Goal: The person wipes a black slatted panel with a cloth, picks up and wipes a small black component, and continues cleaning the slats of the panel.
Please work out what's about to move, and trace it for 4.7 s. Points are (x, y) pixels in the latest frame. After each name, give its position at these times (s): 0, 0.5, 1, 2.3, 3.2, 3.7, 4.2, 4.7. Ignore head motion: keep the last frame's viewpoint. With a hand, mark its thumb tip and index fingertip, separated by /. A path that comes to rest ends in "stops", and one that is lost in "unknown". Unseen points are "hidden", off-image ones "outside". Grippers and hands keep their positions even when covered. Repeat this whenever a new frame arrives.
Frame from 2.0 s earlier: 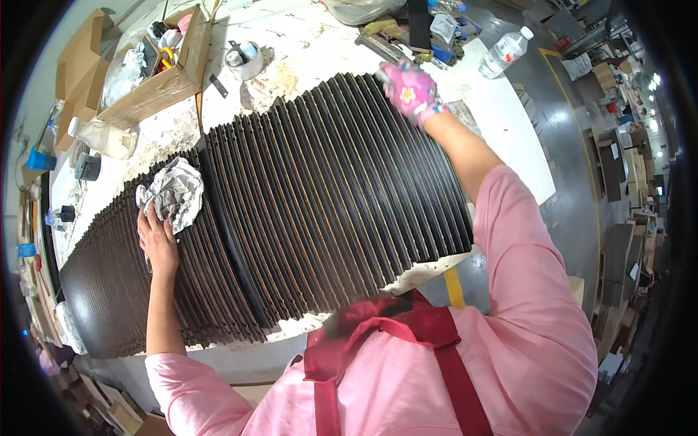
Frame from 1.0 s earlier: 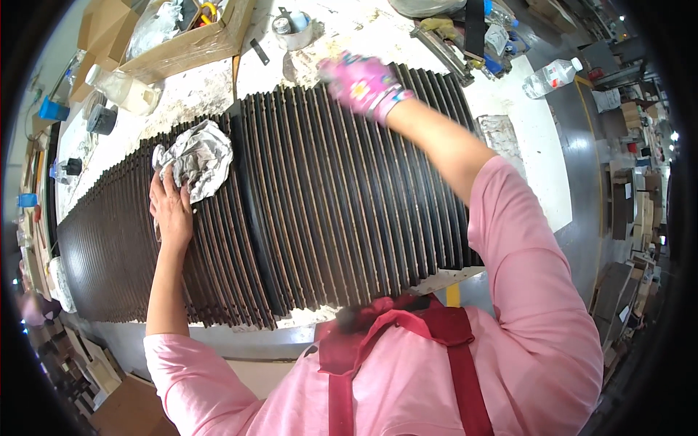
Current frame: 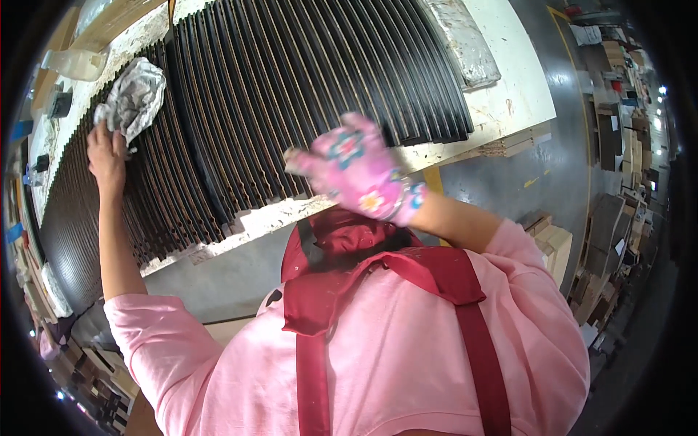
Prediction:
crumpled stained white cloth: (134, 98) (140, 99) (154, 95) stops
small grey and black sponge pad: (297, 166) (418, 128) (292, 179) (264, 214) (275, 196) (255, 212) (272, 217) (267, 221)
left hand: (118, 124)/(107, 109) (128, 127)/(116, 111) (139, 115)/(132, 89) (145, 113)/(134, 91) stops
right hand: (322, 153)/(328, 140) (403, 142)/(416, 127) (318, 189)/(321, 165) (272, 225)/(263, 198) (279, 214)/(274, 182) (270, 224)/(253, 202) (283, 229)/(271, 205) (270, 232)/(262, 206)

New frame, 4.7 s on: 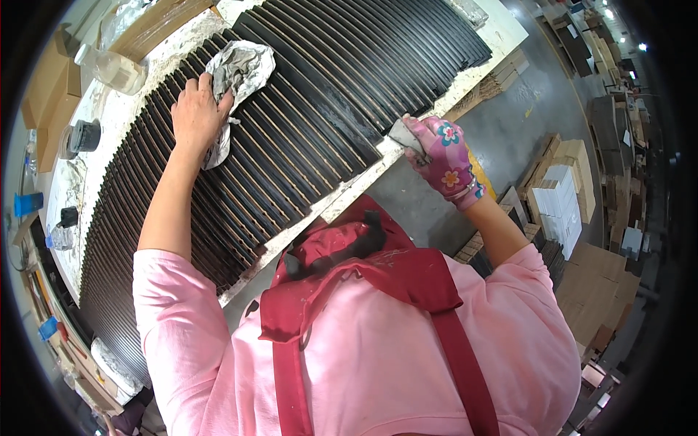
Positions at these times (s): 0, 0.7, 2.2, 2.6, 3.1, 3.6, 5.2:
crumpled stained white cloth: (237, 75) (240, 75) (170, 165) (173, 158) (126, 212) (126, 208) (112, 247)
small grey and black sponge pad: (405, 136) (375, 165) (181, 64) (178, 65) (230, 137) (220, 205) (273, 165)
left hand: (227, 93)/(207, 80) (232, 93)/(211, 78) (169, 189)/(147, 175) (171, 182)/(149, 166) (124, 236)/(109, 225) (125, 228)/(109, 218) (116, 266)/(102, 262)
right hand: (407, 149)/(400, 122) (387, 177)/(372, 150) (194, 57)/(185, 47) (186, 62)/(181, 52) (243, 156)/(229, 132) (237, 202)/(234, 193) (271, 186)/(266, 170)

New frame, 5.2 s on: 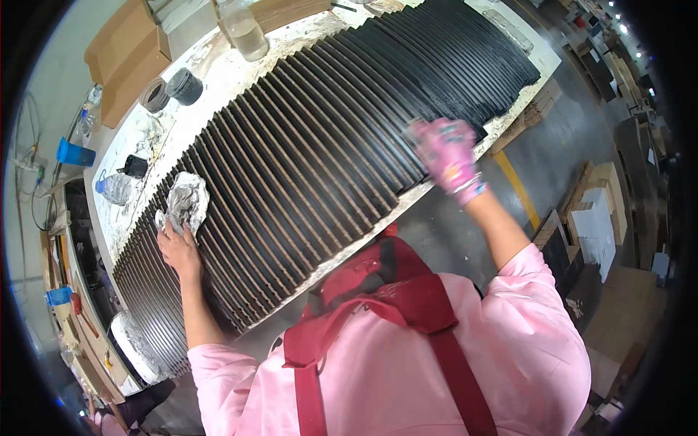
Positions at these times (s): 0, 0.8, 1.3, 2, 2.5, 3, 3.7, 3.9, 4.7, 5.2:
crumpled stained white cloth: (185, 204) (157, 238) (161, 239) (161, 240) (160, 239) (160, 241) (159, 239) (162, 238) stops
small grey and black sponge pad: (412, 133) (360, 127) (339, 107) (294, 56) (326, 83) (308, 73) (287, 95) (358, 174) (284, 73) (312, 62)
left hand: (185, 224)/(167, 218) (154, 260)/(141, 254) (162, 262)/(148, 257) stops
right hand: (408, 150)/(404, 138) (365, 143)/(357, 127) (352, 116)/(337, 99) (301, 58)/(293, 47) (341, 88)/(322, 77) (324, 78)/(304, 67) (300, 98)/(285, 86) (366, 163)/(341, 151) (290, 78)/(287, 65) (313, 51)/(308, 52)

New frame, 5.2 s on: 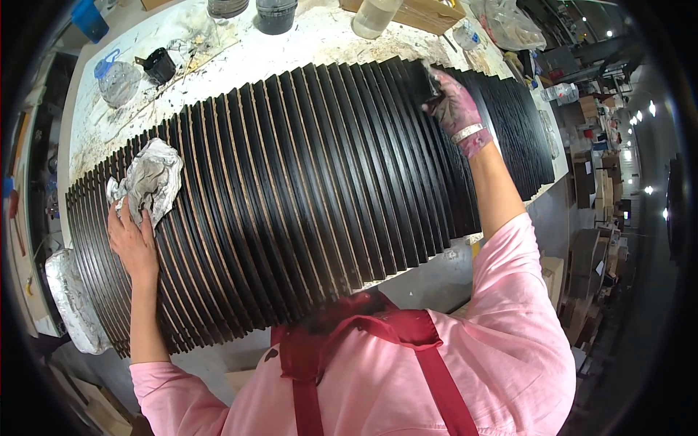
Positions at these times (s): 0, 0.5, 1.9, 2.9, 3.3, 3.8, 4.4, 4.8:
crumpled stained white cloth: (150, 180) (174, 169) (194, 166) (378, 118) (374, 100) (336, 41) (393, 93) (359, 46)
small grey and black sponge pad: (425, 82) (429, 114) (355, 87) (391, 192) (387, 200) (388, 197) (409, 161) (404, 164)
left hand: (141, 212)/(123, 199) (162, 198)/(148, 174) (194, 189)/(178, 165) (363, 132)/(378, 107) (357, 108)/(368, 86) (341, 32)/(325, 27) (384, 94)/(392, 84) (353, 48)/(355, 43)
right hand: (436, 75)/(425, 70) (441, 112)/(427, 102) (367, 91)/(364, 71) (394, 211)/(390, 176) (388, 217)/(384, 183) (392, 217)/(387, 180) (415, 176)/(414, 149) (406, 178)/(408, 152)

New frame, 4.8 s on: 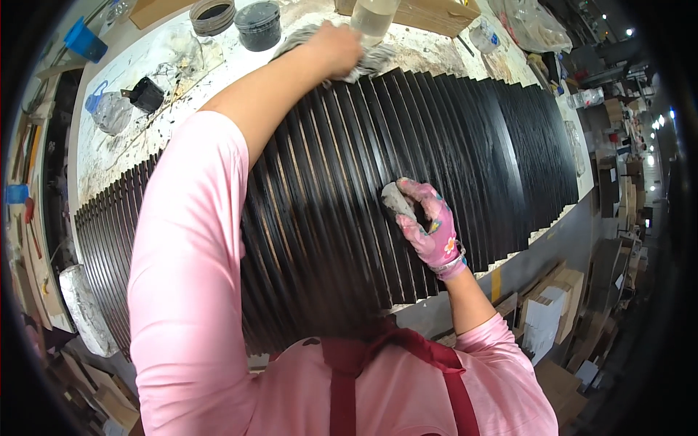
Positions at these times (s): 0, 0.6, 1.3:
crumpled stained white cloth: (354, 57) (369, 63) (397, 73)
left hand: (346, 61)/(351, 53) (362, 73)/(370, 66) (370, 74)/(385, 63)

